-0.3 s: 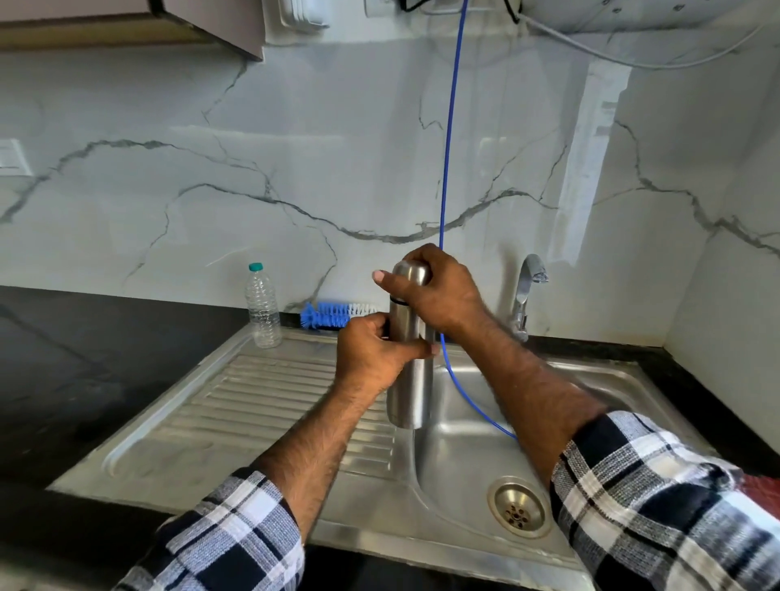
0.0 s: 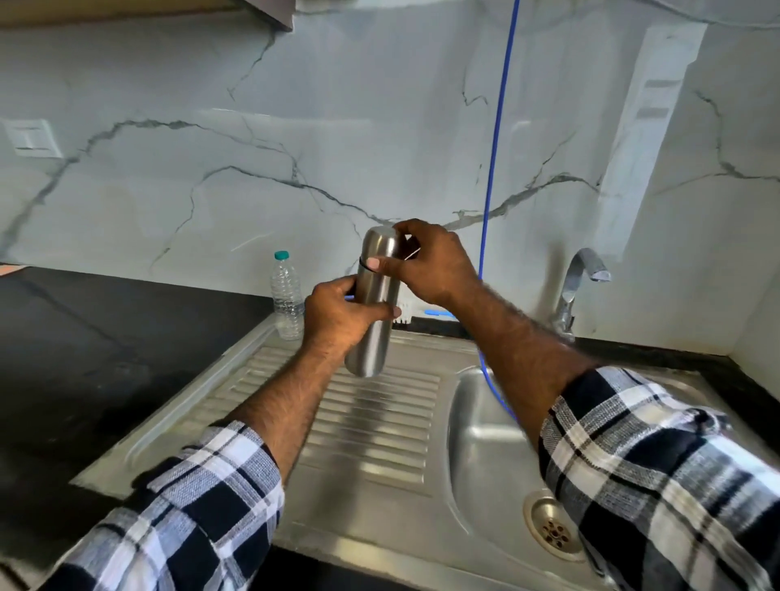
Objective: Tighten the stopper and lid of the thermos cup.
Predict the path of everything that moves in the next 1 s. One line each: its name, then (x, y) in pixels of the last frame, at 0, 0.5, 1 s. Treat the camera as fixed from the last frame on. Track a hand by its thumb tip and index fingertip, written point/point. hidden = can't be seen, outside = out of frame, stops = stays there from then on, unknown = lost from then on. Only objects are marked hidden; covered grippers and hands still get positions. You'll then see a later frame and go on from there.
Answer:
stainless steel thermos: (374, 302) (359, 289) (357, 293)
left hand: (401, 308)/(375, 290) (378, 293)/(355, 279) (375, 296)/(353, 285)
right hand: (368, 261)/(392, 232) (347, 255)/(366, 237) (346, 259)/(366, 240)

